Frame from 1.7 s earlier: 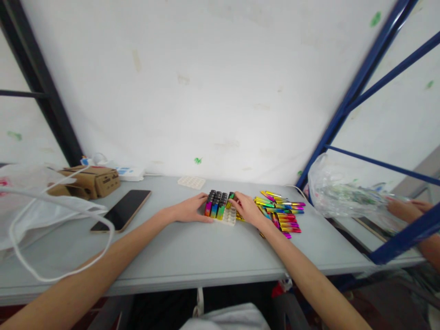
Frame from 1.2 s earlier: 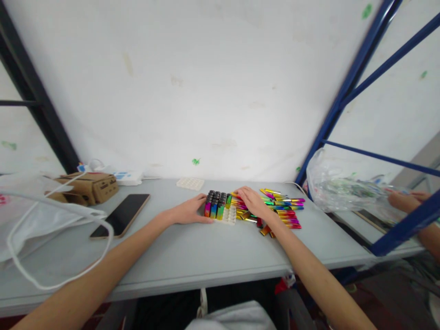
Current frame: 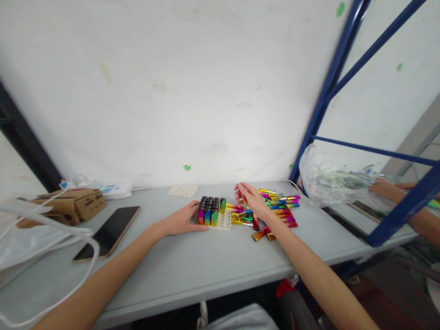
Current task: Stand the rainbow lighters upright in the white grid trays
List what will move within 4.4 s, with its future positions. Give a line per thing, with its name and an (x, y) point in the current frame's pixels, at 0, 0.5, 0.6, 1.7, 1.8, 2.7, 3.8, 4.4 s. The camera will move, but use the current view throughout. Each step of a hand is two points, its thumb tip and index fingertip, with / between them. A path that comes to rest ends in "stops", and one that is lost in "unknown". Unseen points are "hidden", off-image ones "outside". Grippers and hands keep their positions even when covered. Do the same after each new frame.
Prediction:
red and gold lighter: (241, 193) (245, 196) (243, 196) (224, 207) (223, 207) (223, 208) (223, 208) hidden
red and gold lighter: hidden hidden hidden hidden hidden (242, 193) hidden (225, 209)
right hand: (238, 186)/(235, 192) (238, 195)/(244, 202) (235, 194)/(241, 202) (221, 210)/(229, 213) (221, 210)/(230, 213) (234, 193)/(238, 197) unknown

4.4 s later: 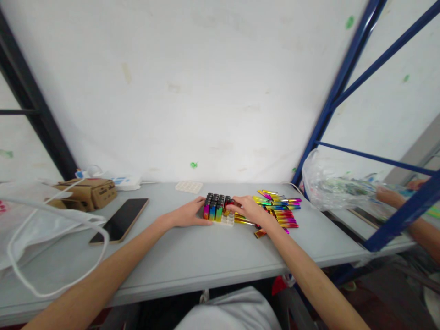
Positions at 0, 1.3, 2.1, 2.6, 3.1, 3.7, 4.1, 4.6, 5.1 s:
magenta and gold lighter: hidden (240, 208) (248, 191) (244, 199) (244, 197) (236, 203) (227, 210) stops
right hand: (226, 207)/(233, 211) (242, 210)/(245, 212) (246, 187)/(245, 187) (242, 192)/(245, 204) (241, 187)/(243, 202) (233, 198)/(234, 201) (226, 208)/(232, 208) (224, 209)/(231, 210) (223, 209)/(230, 212)

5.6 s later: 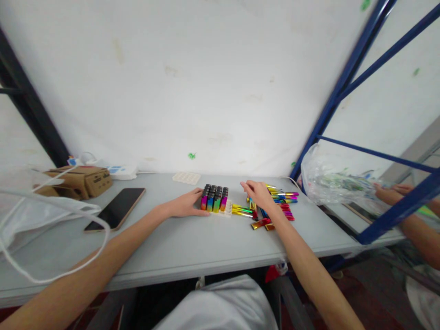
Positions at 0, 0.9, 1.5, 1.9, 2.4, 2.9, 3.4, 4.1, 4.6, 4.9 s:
green and gold lighter: hidden (253, 181) (248, 186) (248, 187) (241, 188) (225, 205) (221, 209) stops
right hand: (241, 186)/(245, 194) (251, 184)/(250, 183) (245, 178)/(241, 185) (240, 184)/(247, 194) (235, 185)/(236, 193) (224, 204)/(233, 209) (238, 186)/(242, 200) (253, 192)/(252, 192) (248, 181)/(248, 185) (250, 176)/(246, 182)

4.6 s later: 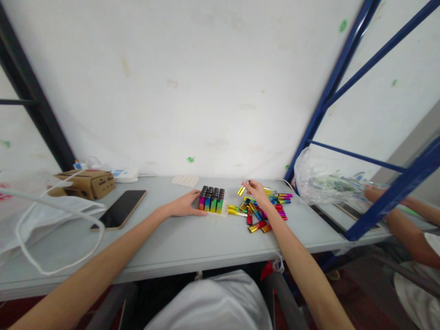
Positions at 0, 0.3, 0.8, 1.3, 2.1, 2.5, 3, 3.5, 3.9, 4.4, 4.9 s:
silver and gold lighter: (243, 188) (244, 186) (245, 190) (229, 195) (224, 198) stops
blue and gold lighter: hidden hidden hidden hidden hidden hidden (241, 184) (242, 187) (247, 188) (241, 188) (227, 200)
right hand: (243, 182)/(244, 187) (244, 178)/(241, 184) (242, 182)/(245, 192) (228, 192)/(228, 193) (230, 197)/(228, 197) (246, 211)/(241, 204) (241, 183)/(240, 184) (241, 180)/(239, 185) (241, 184)/(245, 192) (237, 185)/(237, 191) (225, 198)/(229, 202)

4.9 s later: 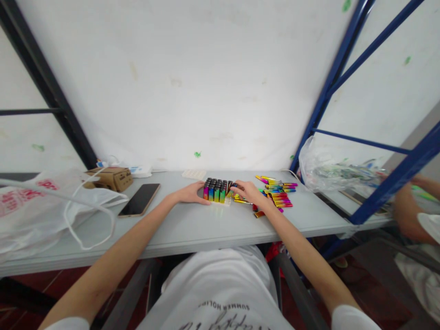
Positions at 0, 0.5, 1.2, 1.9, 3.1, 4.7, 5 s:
green and gold lighter: hidden hidden (247, 181) (250, 183) (229, 191) stops
silver and gold lighter: hidden hidden (241, 204) (241, 204) (241, 204) hidden (250, 184)
right hand: (231, 187)/(235, 192) (229, 190)/(233, 193) (244, 182)/(245, 182) (242, 179)/(250, 189) (225, 193)/(232, 193) unknown

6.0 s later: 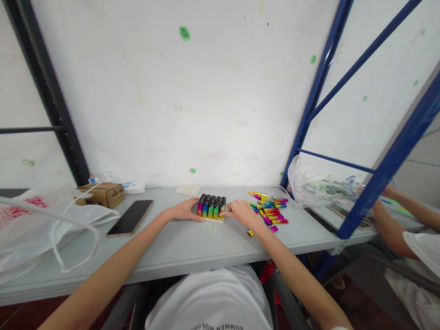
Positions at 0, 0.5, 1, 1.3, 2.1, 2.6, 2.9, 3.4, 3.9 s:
red and gold lighter: hidden (253, 227) (245, 202) (241, 190) (235, 198) (232, 196) (226, 207) (222, 213) (226, 204)
left hand: (203, 220)/(205, 202) (203, 220)/(205, 201) (202, 222)/(205, 201) (203, 221)/(206, 202) (204, 221)/(207, 201) (204, 221)/(208, 202) (204, 220)/(207, 202) (204, 221)/(207, 203) (211, 213)/(210, 200)
right hand: (222, 211)/(230, 215) (248, 227)/(245, 227) unknown

